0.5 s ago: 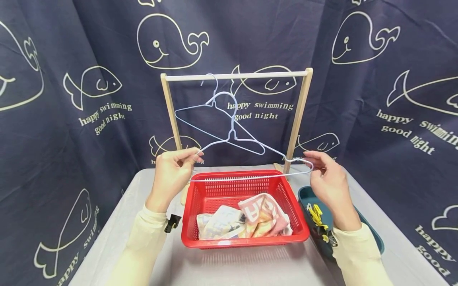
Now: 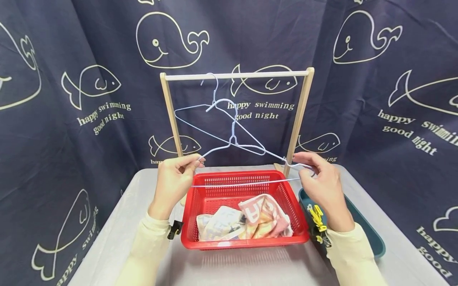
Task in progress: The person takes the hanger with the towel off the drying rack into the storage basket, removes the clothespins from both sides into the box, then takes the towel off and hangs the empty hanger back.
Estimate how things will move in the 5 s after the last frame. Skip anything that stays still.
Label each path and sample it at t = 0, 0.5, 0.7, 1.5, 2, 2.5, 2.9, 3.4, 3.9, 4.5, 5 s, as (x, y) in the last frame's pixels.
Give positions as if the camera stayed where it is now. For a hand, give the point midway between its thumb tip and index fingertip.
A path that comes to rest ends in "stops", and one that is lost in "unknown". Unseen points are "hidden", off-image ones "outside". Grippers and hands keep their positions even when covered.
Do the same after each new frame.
light blue wire hanger: (235, 146) (235, 149) (235, 150) (239, 154) (240, 153) (242, 152) (248, 150) (259, 146) (262, 145) (264, 148) (261, 150)
left hand: (205, 160) (204, 163) (204, 163) (207, 166) (209, 167) (198, 159) (178, 148) (170, 143) (179, 144) (183, 147) (186, 152)
right hand: (304, 163) (291, 168) (289, 168) (285, 170) (287, 171) (290, 170) (298, 168) (309, 166) (312, 165) (313, 167) (311, 170)

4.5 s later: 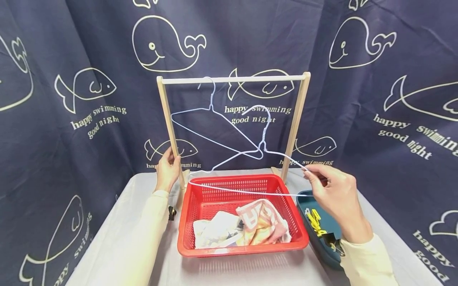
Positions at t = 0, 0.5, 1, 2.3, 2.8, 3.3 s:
light blue wire hanger: (262, 152) (259, 154) (262, 142) (295, 97) (278, 105) hidden
right hand: (311, 172) (309, 174) (313, 163) (341, 122) (321, 124) unknown

